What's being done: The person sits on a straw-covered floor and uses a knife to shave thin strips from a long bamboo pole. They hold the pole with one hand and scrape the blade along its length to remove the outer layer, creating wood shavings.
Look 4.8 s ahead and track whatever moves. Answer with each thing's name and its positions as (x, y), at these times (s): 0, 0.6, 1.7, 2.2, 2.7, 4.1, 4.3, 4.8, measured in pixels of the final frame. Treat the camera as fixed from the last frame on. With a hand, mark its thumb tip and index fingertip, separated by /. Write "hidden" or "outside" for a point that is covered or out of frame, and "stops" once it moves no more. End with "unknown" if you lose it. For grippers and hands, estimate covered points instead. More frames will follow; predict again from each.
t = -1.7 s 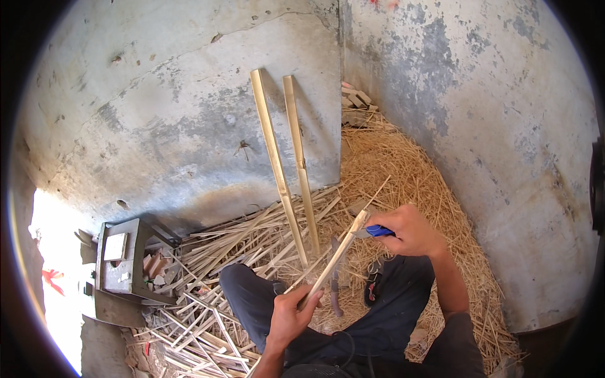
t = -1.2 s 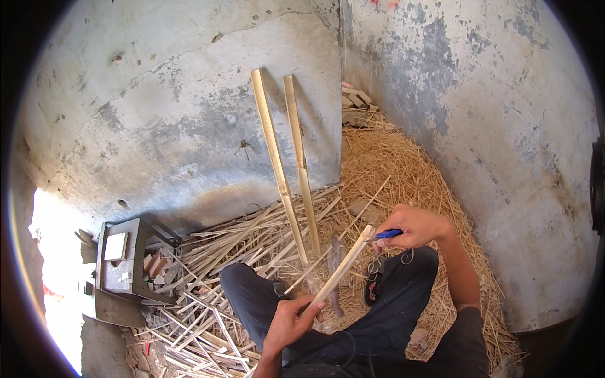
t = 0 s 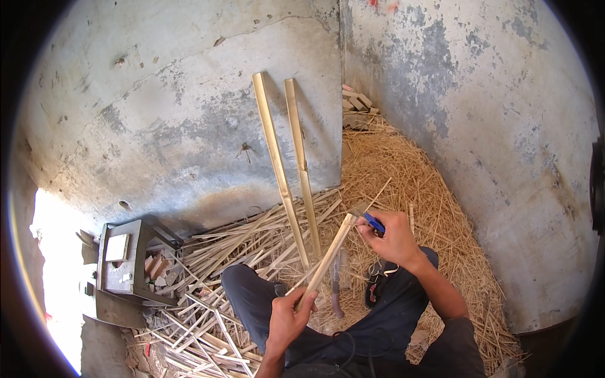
split bamboo strip: (323, 266) (309, 262) (324, 277) (334, 254) (331, 248) (333, 247) (333, 247) (331, 272)
blue-handled utility knife: (372, 222) (388, 209) (386, 214) (390, 202) (341, 265) (343, 255) (343, 253) (387, 202)
left hand: (314, 294)/(314, 295) (299, 290)/(307, 293) (321, 302)/(319, 289) (311, 303)/(312, 302) (324, 283)/(320, 279) (316, 278)/(320, 272) (315, 279)/(319, 274) (315, 302)/(315, 295)
right hand: (361, 227)/(362, 221) (374, 217)/(367, 206) (360, 228)/(355, 211) (378, 210)/(374, 198) (337, 275)/(343, 258) (338, 263)/(348, 250) (341, 258)/(351, 246) (380, 204)/(388, 197)

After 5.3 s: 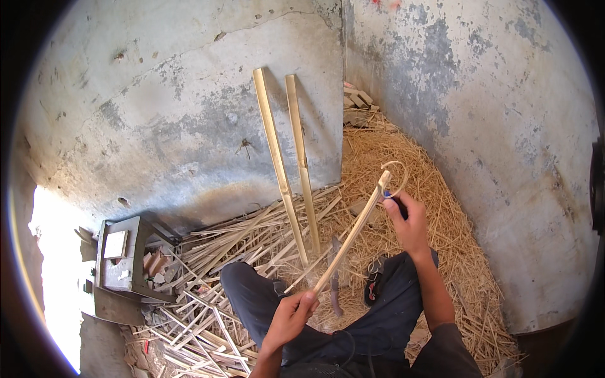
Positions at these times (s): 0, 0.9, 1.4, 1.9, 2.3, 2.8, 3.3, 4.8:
split bamboo strip: (336, 263) (335, 248) (335, 245) (335, 247) (333, 244) (334, 257) (334, 247) (312, 250)
blue-handled utility knife: (392, 198) (339, 268) (336, 271) (338, 270) (337, 266) (398, 206) (356, 263) (408, 203)
left hand: (311, 292)/(314, 309) (319, 280)/(321, 293) (322, 277)/(321, 283) (325, 281)/(318, 270) (325, 279)/(317, 267) (320, 291)/(315, 277) (326, 284)/(318, 267) (300, 290)/(306, 279)
right hand: (382, 205)/(384, 202) (334, 278)/(341, 261) (333, 279)/(340, 263) (334, 279)/(340, 263) (333, 276)/(341, 261) (383, 215)/(389, 209) (350, 269)/(356, 255) (402, 205)/(403, 202)

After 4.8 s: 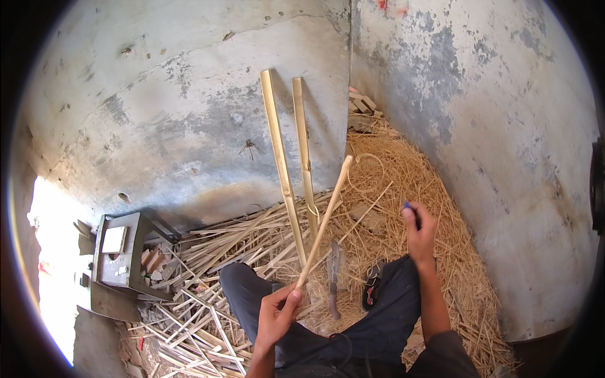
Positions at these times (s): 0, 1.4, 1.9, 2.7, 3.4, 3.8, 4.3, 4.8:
split bamboo strip: (313, 253) (338, 256) (337, 255) (323, 259) (331, 242) (329, 246) (323, 271) (320, 266)
blue-handled utility knife: (409, 209) (350, 265) (350, 259) (370, 196) (339, 257) (345, 245) (374, 193) (351, 249)
left hand: (300, 292)/(306, 282) (328, 289)/(324, 274) (327, 289)/(320, 272) (306, 295)/(317, 290) (321, 277)/(320, 262) (321, 281)/(315, 265) (314, 300)/(309, 286) (316, 293)/(307, 278)
right hand: (403, 211)/(404, 208) (344, 272)/(351, 259) (343, 269)/(352, 256) (365, 199)/(363, 197) (334, 267)/(343, 252) (338, 255)/(347, 241) (367, 199)/(374, 192) (345, 255)/(351, 243)

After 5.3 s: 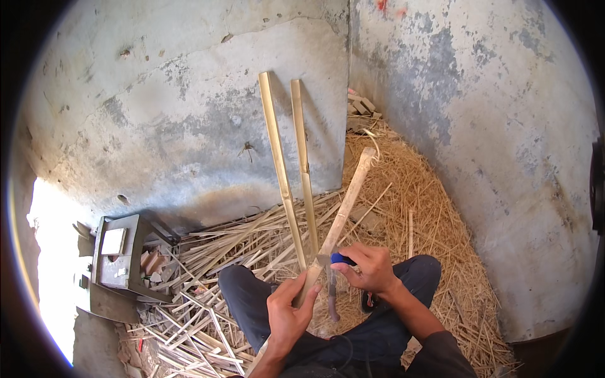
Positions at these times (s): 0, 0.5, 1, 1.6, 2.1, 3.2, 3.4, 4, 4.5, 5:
split bamboo strip: (322, 255) (319, 279) (325, 269) (328, 268) (327, 266) (316, 273) (313, 277) (311, 285) (325, 273) (322, 264)
blue-handled utility knife: (338, 258) (379, 204) (376, 208) (373, 214) (367, 212) (373, 210) (373, 212) (373, 219) (397, 207) (402, 198)
left hand: (318, 287)/(306, 272) (312, 308)/(303, 296) (316, 302)/(311, 286) (324, 288)/(322, 275) (320, 289)/(324, 278) (316, 286)/(311, 271) (314, 287)/(309, 272) (312, 293)/(306, 280) (312, 293)/(316, 281) (304, 286)/(322, 282)
right hand: (330, 268)/(340, 255) (372, 209)/(378, 203) (368, 211)/(372, 201) (367, 218)/(370, 198) (364, 214)/(366, 194) (358, 214)/(354, 198) (360, 214)/(359, 215) (364, 225)/(363, 223) (385, 208)/(378, 218) (385, 198)/(389, 196)

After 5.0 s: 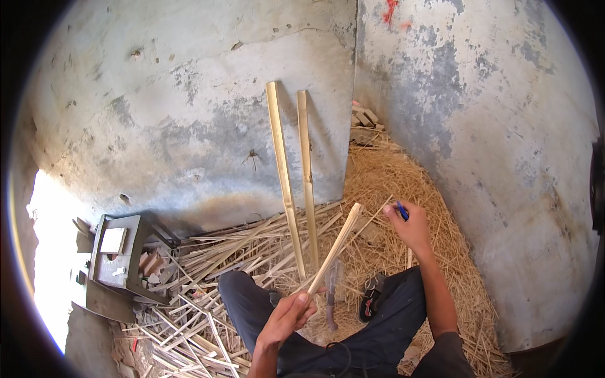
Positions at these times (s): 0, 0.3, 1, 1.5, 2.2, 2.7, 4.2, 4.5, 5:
split bamboo strip: (321, 272) (336, 278) (333, 266) (334, 259) (330, 281) (326, 271) (319, 289) (322, 270) (325, 270)
blue-handled utility knife: (401, 210) (383, 229) (365, 251) (338, 279) (386, 216) (333, 281) (376, 223) (344, 273) (339, 279)
left hand: (304, 293)/(321, 289) (317, 289)/(338, 295) (318, 293)/(329, 302) (325, 286)/(329, 291) (317, 304)/(317, 313) (321, 291)/(313, 295) (314, 302)/(311, 300) (319, 294)/(311, 287) (327, 294)/(314, 284)
right hand: (385, 209)/(388, 207) (362, 230)/(353, 223) (360, 257)/(361, 246) (334, 287)/(341, 272) (379, 222)/(385, 214) (331, 287)/(337, 274) (373, 229)/(369, 229) (338, 280)/(344, 265) (334, 285)/(341, 272)

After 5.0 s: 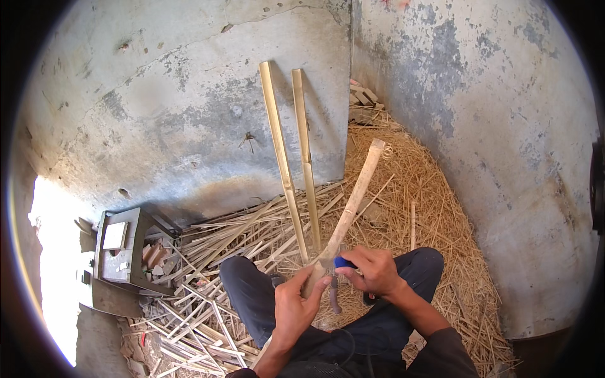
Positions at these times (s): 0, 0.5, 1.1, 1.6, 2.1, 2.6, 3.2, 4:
split bamboo strip: (327, 253) (325, 266) (324, 272) (324, 259) (327, 248) (328, 248) (333, 254) (335, 265)
blue-handled utility knife: (341, 263) (369, 223) (385, 193) (398, 200) (337, 265) (333, 267) (361, 235) (395, 185)
left hand: (329, 279)/(316, 268) (325, 285)/(317, 279) (319, 291)/(317, 287) (306, 281)/(325, 293) (311, 275)/(327, 284) (319, 275)/(321, 278) (319, 280)/(327, 282) (317, 294)/(325, 289)
right hand: (336, 269)/(343, 255) (362, 231)/(368, 219) (383, 194)/(382, 192) (399, 190)/(386, 192) (333, 274)/(338, 258) (329, 276)/(335, 260) (354, 240)/(363, 228) (392, 189)/(386, 190)

